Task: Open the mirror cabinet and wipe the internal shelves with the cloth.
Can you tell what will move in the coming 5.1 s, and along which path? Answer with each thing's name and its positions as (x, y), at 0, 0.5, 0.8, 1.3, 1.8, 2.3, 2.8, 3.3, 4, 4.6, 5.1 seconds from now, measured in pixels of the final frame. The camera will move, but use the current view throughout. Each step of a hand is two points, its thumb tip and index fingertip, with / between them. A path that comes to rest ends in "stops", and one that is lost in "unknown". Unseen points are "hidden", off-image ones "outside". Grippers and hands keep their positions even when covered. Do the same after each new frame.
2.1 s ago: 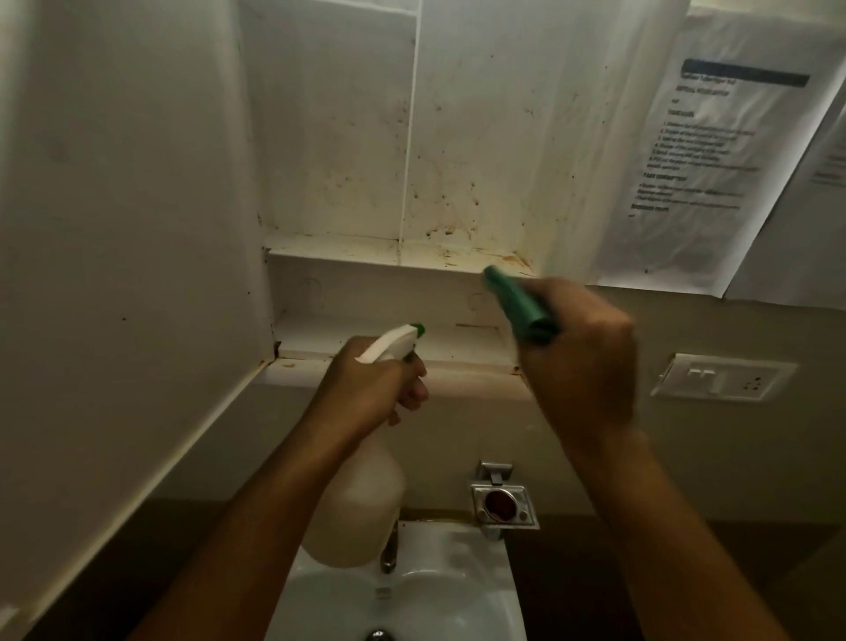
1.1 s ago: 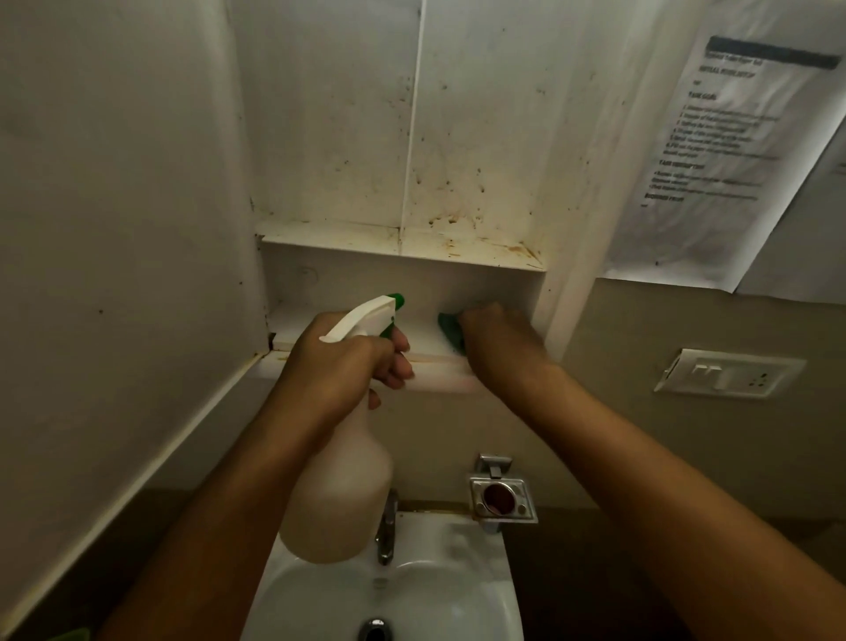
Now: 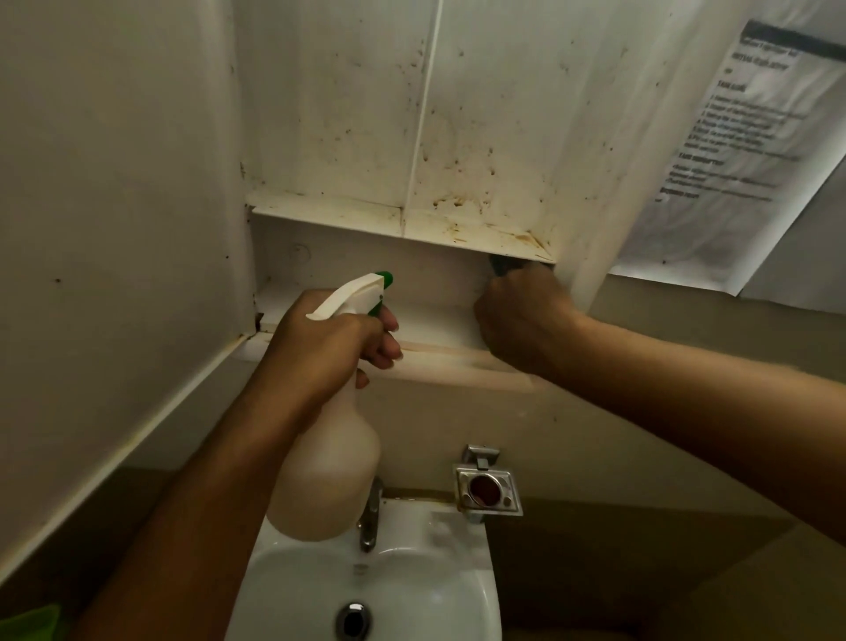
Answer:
white spray bottle with green nozzle: (329, 436) (323, 452) (310, 453) (314, 451) (319, 449) (305, 448) (289, 433) (276, 451) (223, 474) (187, 482) (241, 498)
folded green cloth: (505, 267) (506, 314) (473, 275) (502, 368) (515, 272) (401, 316) (407, 316) (480, 266) (291, 247) (348, 295) (451, 291)
left hand: (374, 342)/(394, 328) (366, 348)/(389, 335) (355, 344)/(379, 331) (358, 345)/(381, 331) (368, 343)/(390, 328) (351, 340)/(374, 325) (331, 327)/(355, 307) (317, 336)/(345, 318) (273, 344)/(293, 323) (223, 344)/(260, 324) (283, 365)/(318, 336)
right hand: (487, 308)/(503, 304) (497, 335)/(522, 338) (477, 322)/(475, 318) (487, 356)/(495, 353) (463, 309)/(472, 306) (396, 320)/(397, 312) (411, 315)/(413, 310) (490, 281)/(487, 268) (293, 255)/(283, 238) (358, 301)/(336, 281) (456, 302)/(450, 270)

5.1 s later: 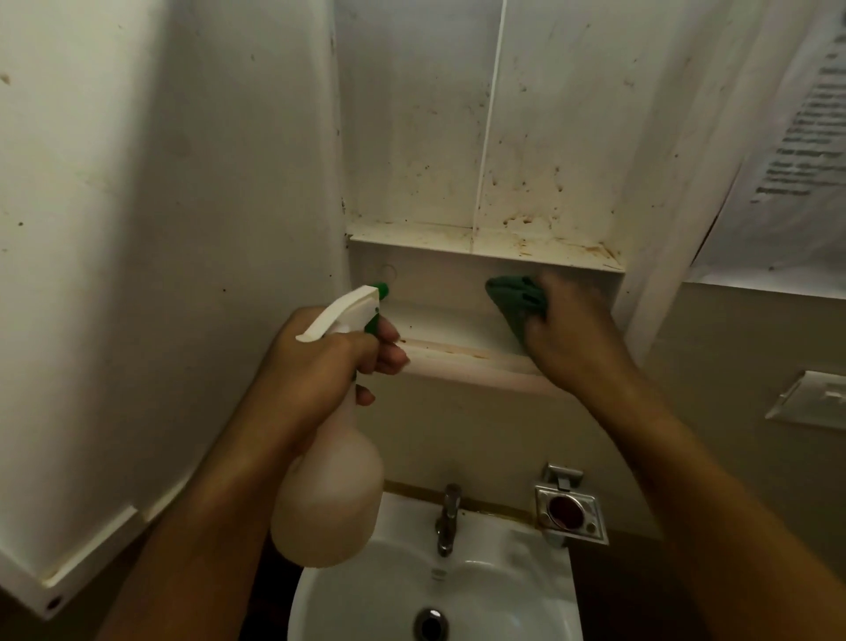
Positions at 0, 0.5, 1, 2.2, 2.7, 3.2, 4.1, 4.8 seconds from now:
white spray bottle with green nozzle: (333, 457) (351, 486) (346, 478) (326, 468) (360, 459) (375, 448) (370, 456) (381, 399)
folded green cloth: (517, 301) (493, 339) (492, 337) (439, 265) (516, 276) (564, 285) (574, 300) (782, 280)
left hand: (367, 357)/(394, 335) (409, 395)/(431, 387) (407, 382)/(426, 375) (375, 354)/(398, 339) (413, 354)/(434, 345) (425, 353)/(450, 345) (434, 365)/(454, 363) (441, 301)/(469, 287)
right hand: (521, 310)/(517, 281) (510, 328)/(501, 304) (508, 327)/(501, 307) (470, 241)/(449, 221) (548, 264)/(530, 237) (590, 282)/(581, 249) (610, 316)/(591, 283) (808, 275)/(826, 235)

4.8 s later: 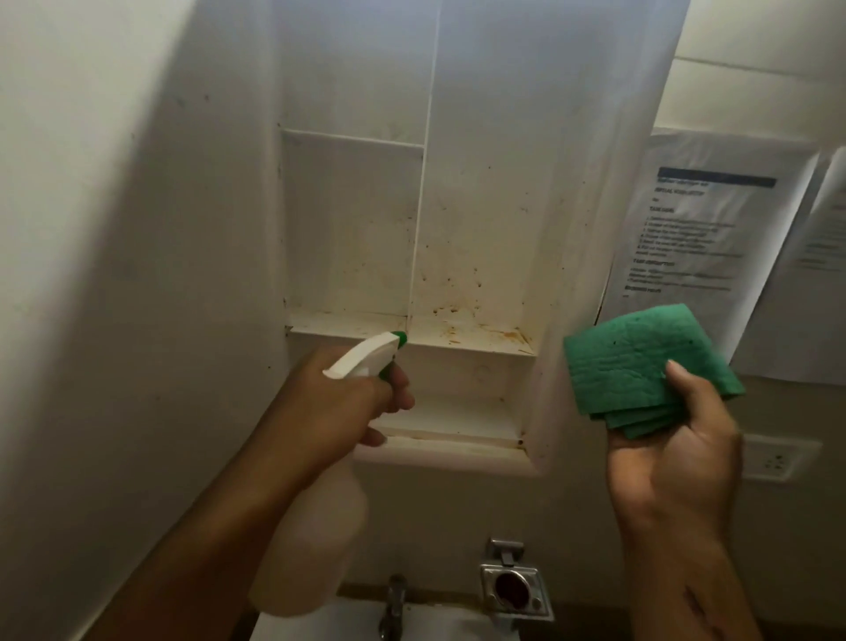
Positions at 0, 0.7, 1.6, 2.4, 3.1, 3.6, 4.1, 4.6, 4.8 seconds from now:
white spray bottle with green nozzle: (324, 500) (349, 452) (310, 430) (269, 468) (271, 461) (323, 457) (293, 456) (314, 444) (322, 408)
folded green cloth: (645, 369) (680, 266) (462, 327) (438, 337) (455, 322) (433, 336) (416, 325) (461, 333) (525, 285)
left hand: (381, 395)/(406, 382) (422, 359)/(440, 357) (364, 327)/(393, 320) (334, 346)/(359, 329) (342, 340)/(363, 326) (386, 342)/(410, 336) (359, 338)/(384, 331) (375, 332)/(404, 325) (377, 305)/(404, 289)
right hand: (661, 366)/(667, 335) (692, 257)/(701, 224) (485, 345)/(482, 328) (454, 341)/(427, 341) (466, 329)/(469, 320) (456, 347)/(430, 333) (424, 322)/(426, 320) (484, 333)/(446, 326) (536, 263)/(520, 261)

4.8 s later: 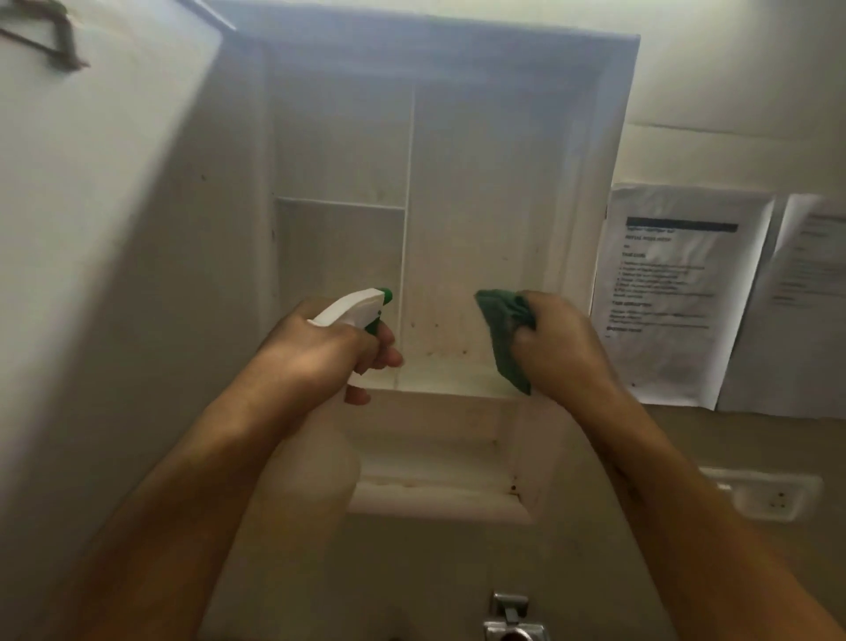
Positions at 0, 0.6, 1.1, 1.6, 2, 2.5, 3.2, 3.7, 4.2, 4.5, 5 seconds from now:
white spray bottle with green nozzle: (307, 463) (355, 311) (379, 295) (401, 278) (344, 277) (354, 280) (352, 278) (356, 284) (357, 363) (363, 378) (390, 372)
folded green cloth: (505, 333) (543, 226) (555, 197) (522, 137) (492, 154) (476, 184) (450, 153) (499, 174) (531, 199) (538, 213) (560, 209)
left hand: (360, 360)/(386, 343) (390, 192)/(414, 188) (416, 184)/(434, 190) (456, 164)/(477, 168) (397, 162)/(416, 167) (404, 173)/(424, 175) (402, 178)/(426, 180) (406, 187)/(428, 185) (401, 251)/(412, 244) (404, 271)/(415, 268) (450, 262)/(463, 273)
right hand: (514, 312)/(499, 310) (553, 209)/(546, 205) (568, 169)/(574, 156) (524, 148)/(523, 150) (472, 167)/(477, 157) (460, 220)/(455, 170) (417, 184)/(418, 164) (481, 191)/(485, 159) (533, 199)/(540, 165) (540, 208)/(554, 173) (572, 201)/(584, 163)

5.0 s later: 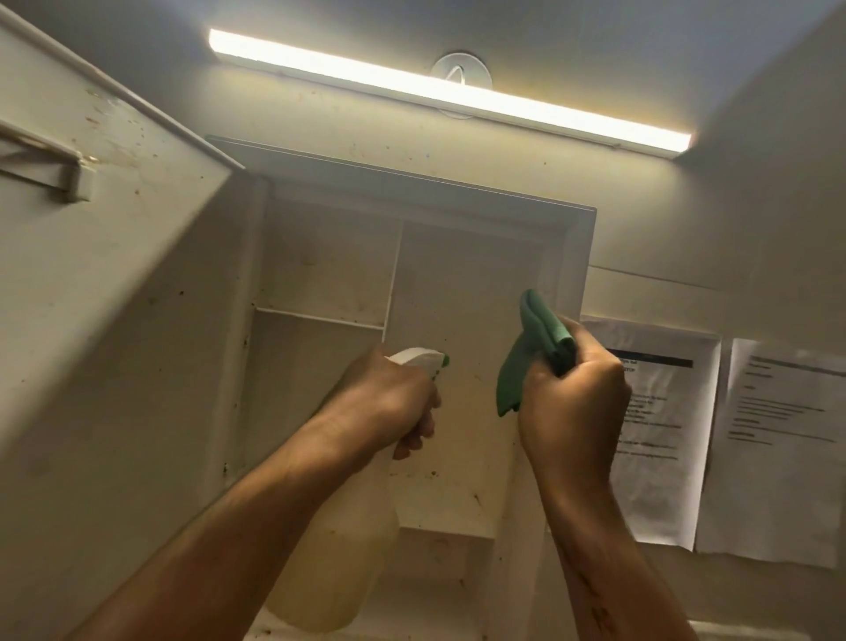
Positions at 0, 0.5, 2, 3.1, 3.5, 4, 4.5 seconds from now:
white spray bottle with green nozzle: (350, 513) (277, 492) (276, 527) (280, 616) (339, 575) (264, 560) (292, 553)
folded green cloth: (533, 346) (473, 322) (435, 384) (506, 407) (494, 405) (419, 384) (454, 426)
left hand: (424, 389)/(437, 403) (331, 375)/(350, 360) (338, 401)/(360, 389) (353, 474)/(361, 468) (413, 447)/(404, 438) (322, 437)/(347, 423) (346, 443)/(367, 424)
right hand: (544, 341)/(554, 307) (462, 356)/(476, 310) (427, 435)/(423, 375) (524, 405)/(511, 371) (502, 409)/(508, 365) (392, 412)/(416, 362) (441, 454)/(446, 400)

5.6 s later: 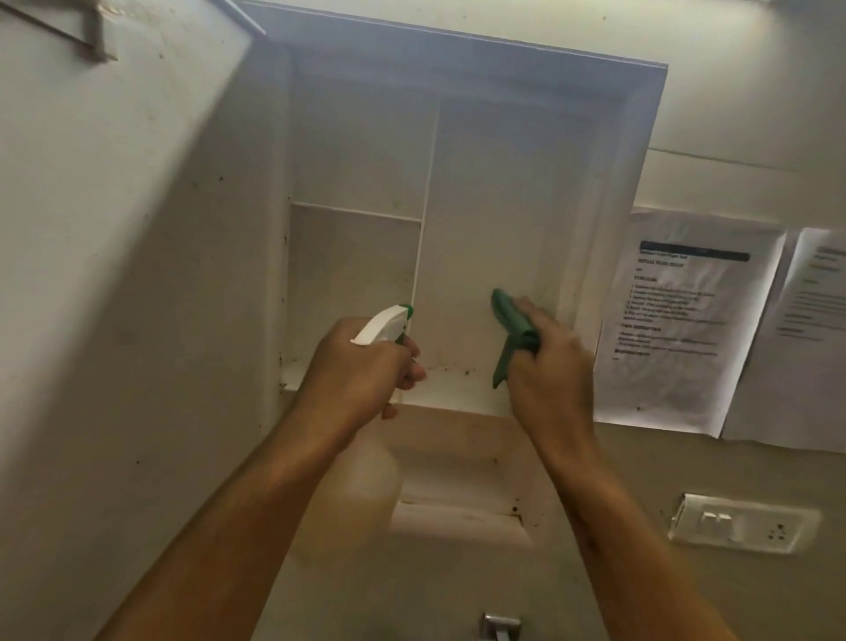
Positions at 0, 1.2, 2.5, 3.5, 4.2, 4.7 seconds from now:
white spray bottle with green nozzle: (350, 456) (340, 454) (335, 453) (302, 458) (318, 459) (327, 459)
folded green cloth: (513, 330) (512, 322) (419, 373) (469, 380) (469, 397) (440, 391)
left hand: (400, 362)/(418, 351) (406, 371)/(421, 368) (376, 373)/(403, 358) (348, 366)/(378, 348) (367, 364)/(394, 353) (374, 367)/(402, 352)
right hand: (527, 343)/(518, 292) (523, 336)/(522, 297) (425, 372)/(417, 370) (485, 368)/(479, 369) (483, 393)/(457, 391) (459, 396)/(429, 381)

